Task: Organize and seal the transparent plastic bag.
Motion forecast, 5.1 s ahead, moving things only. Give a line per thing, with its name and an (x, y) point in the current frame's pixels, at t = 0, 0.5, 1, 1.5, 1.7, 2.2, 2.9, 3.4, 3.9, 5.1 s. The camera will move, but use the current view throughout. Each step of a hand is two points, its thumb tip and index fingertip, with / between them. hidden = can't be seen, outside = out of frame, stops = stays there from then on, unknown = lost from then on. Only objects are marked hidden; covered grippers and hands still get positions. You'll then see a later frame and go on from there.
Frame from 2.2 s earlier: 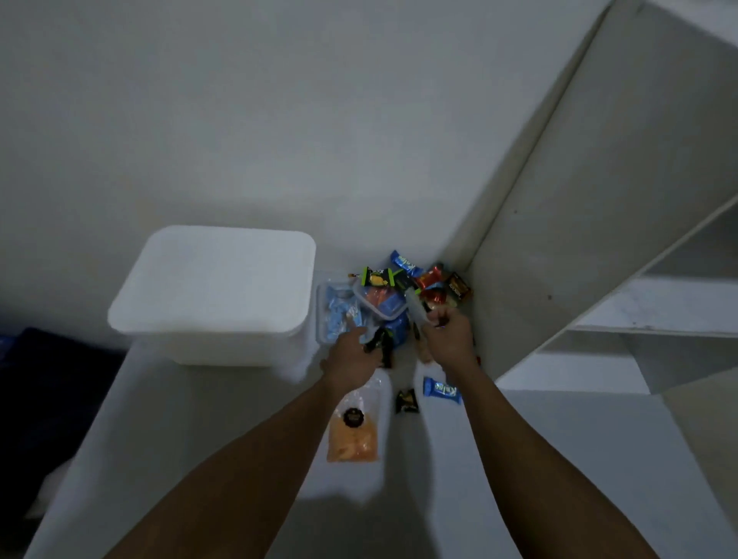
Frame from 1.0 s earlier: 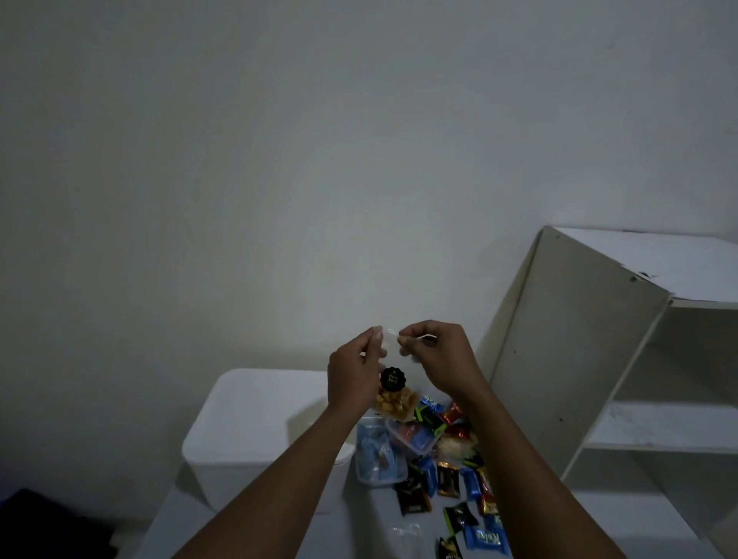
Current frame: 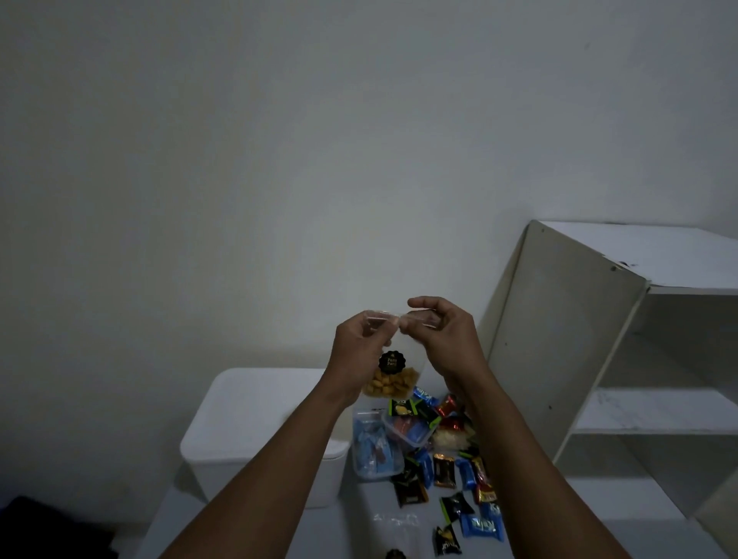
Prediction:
clear bag of golden nut snacks: (392, 364) (382, 361) (389, 367) (392, 389) (385, 380) (371, 376) (388, 395) (380, 394) (400, 401) (397, 388)
left hand: (392, 316)/(396, 320) (390, 315)/(390, 318) (380, 310)/(389, 317) (400, 328)/(399, 344) (397, 325)/(399, 339) (367, 312)/(370, 330) (398, 335)/(392, 334) (390, 351)/(389, 347) (388, 351)/(390, 345) (397, 349)/(396, 375)
right hand: (400, 320)/(407, 302) (405, 310)/(405, 322) (406, 312)/(401, 327) (399, 337)/(401, 346) (398, 335)/(399, 346) (400, 343)/(406, 364) (395, 350)/(386, 357) (400, 349)/(395, 362) (397, 352)/(393, 365) (410, 367)/(415, 347)

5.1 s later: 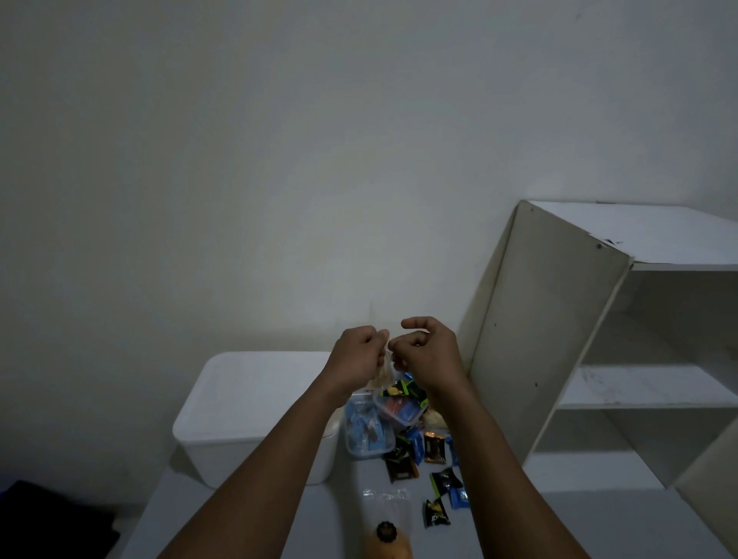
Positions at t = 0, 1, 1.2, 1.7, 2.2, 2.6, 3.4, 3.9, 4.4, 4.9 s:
left hand: (384, 328)/(383, 354) (372, 331)/(373, 353) (380, 328)/(380, 352) (383, 322)/(381, 314) (400, 319)/(404, 324) (404, 327)/(406, 332) (401, 324)/(398, 325) (383, 309)/(386, 316) (380, 308)/(384, 319) (381, 315)/(390, 326)
right hand: (397, 346)/(402, 327) (407, 329)/(403, 340) (397, 333)/(392, 345) (411, 336)/(405, 339) (409, 325)/(410, 337) (407, 329)/(406, 335) (418, 322)/(414, 332) (413, 316)/(410, 324) (410, 321)/(408, 336) (389, 317)/(393, 337)

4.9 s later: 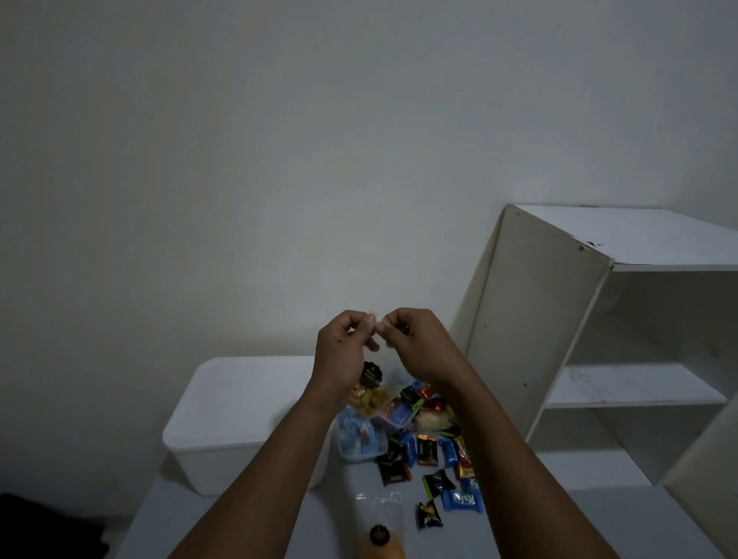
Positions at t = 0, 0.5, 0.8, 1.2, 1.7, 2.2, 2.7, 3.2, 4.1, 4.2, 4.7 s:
clear bag of golden nut snacks: (371, 376) (354, 365) (355, 372) (371, 375) (370, 380) (372, 370) (399, 411) (421, 513) (431, 543) stops
clear bag of dark snacks: hidden hidden hidden hidden hidden hidden hidden hidden hidden (440, 420) (434, 393)
left hand: (370, 317)/(379, 328) (335, 306)/(343, 314) (362, 316)/(368, 329) (380, 327)/(374, 334) (376, 345)/(376, 336) (377, 348)/(373, 319) (409, 380)/(402, 362) (414, 536)/(407, 520) (446, 438)/(443, 433) (443, 434)/(436, 423) (432, 417)/(435, 397)
right hand: (378, 319)/(383, 339) (384, 333)/(402, 360) (385, 326)/(372, 349) (377, 333)/(371, 352) (378, 344)/(370, 335) (386, 346)/(385, 329) (403, 406)/(395, 402) (437, 521)/(438, 499) (450, 419)/(447, 422) (445, 422)/(440, 426) (440, 401)/(435, 399)

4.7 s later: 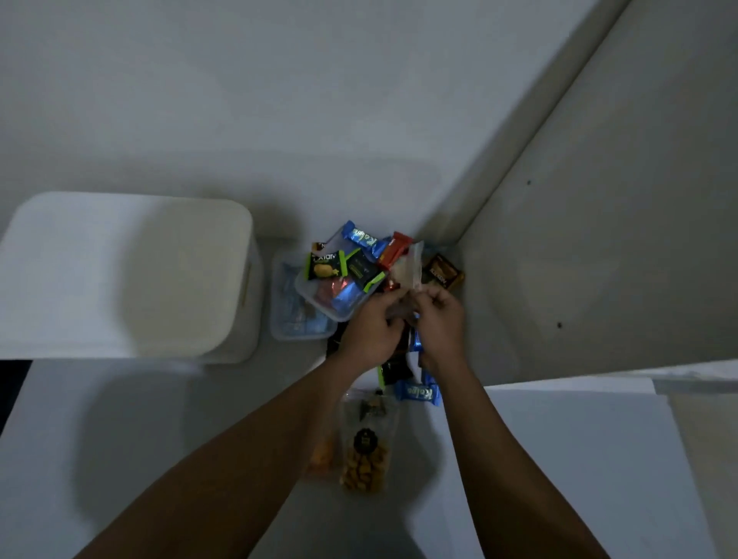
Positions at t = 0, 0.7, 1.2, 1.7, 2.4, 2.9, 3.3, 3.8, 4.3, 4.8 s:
clear bag of dark snacks: (408, 282) (342, 362) (195, 404) (116, 444) (84, 519) outside outside outside (65, 503) (67, 532)
left hand: (395, 318)/(408, 288) (355, 330)/(362, 330) (164, 321)/(165, 290) outside/(0, 287) outside (53, 488)/(62, 477) outside outside outside outside/(30, 392)
right hand: (413, 296)/(407, 293) (348, 362)/(352, 359) (241, 353)/(236, 364) (136, 347)/(158, 291) (122, 433)/(157, 347) (69, 471)/(81, 468) (87, 468)/(105, 480) (26, 443)/(35, 431) (187, 386)/(185, 382) (13, 395)/(82, 454)

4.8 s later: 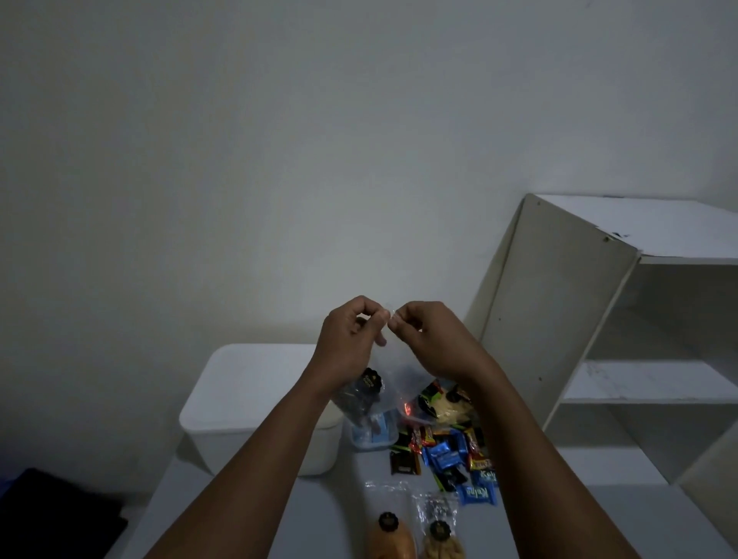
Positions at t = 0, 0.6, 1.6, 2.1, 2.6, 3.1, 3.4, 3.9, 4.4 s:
clear bag of dark snacks: (377, 378) (362, 374) (368, 374) (381, 391) (386, 397) (386, 392) (379, 397) (372, 405) (382, 414)
left hand: (383, 310)/(387, 318) (347, 304)/(352, 318) (360, 308)/(366, 315) (378, 340)/(384, 345) (388, 352)/(382, 352) (387, 356)/(388, 359) (380, 357)/(381, 359) (368, 349)/(366, 361) (378, 359)/(379, 377)
right hand: (389, 315)/(396, 336) (401, 344)/(411, 370) (402, 338)/(401, 350) (385, 352)/(381, 365) (398, 344)/(391, 353) (394, 349)/(391, 353) (385, 373)/(382, 360) (376, 366)/(366, 372) (390, 369)/(383, 379)

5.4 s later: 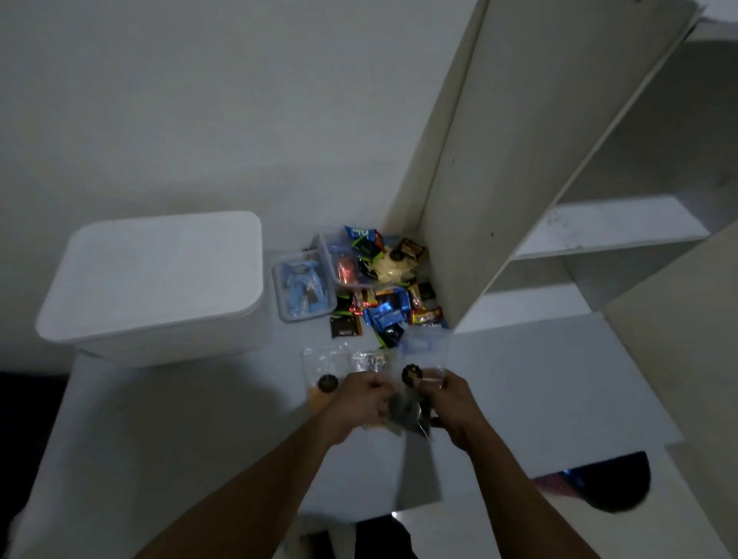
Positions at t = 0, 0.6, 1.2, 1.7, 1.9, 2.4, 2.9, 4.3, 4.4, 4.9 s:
clear bag of pale yellow sticks: (392, 266) (392, 266) (392, 266) (402, 244) (400, 244) (356, 274) (308, 279) (293, 278) (285, 279) (255, 299)
left hand: (392, 390)/(397, 394) (431, 395)/(431, 393) (402, 286)/(402, 272) (410, 287)/(402, 260) (397, 259)/(392, 254) (336, 228)/(317, 220) (271, 216)/(254, 203) (235, 254)/(217, 257) (232, 216)/(222, 230) (228, 213)/(222, 189)
right hand: (412, 380)/(413, 379) (429, 370)/(445, 350) (408, 261)/(402, 262) (420, 245)/(419, 237) (425, 241)/(423, 224) (388, 228)/(404, 203) (318, 216)/(324, 191) (302, 224)/(292, 232) (289, 224)/(280, 226) (282, 212)/(271, 209)

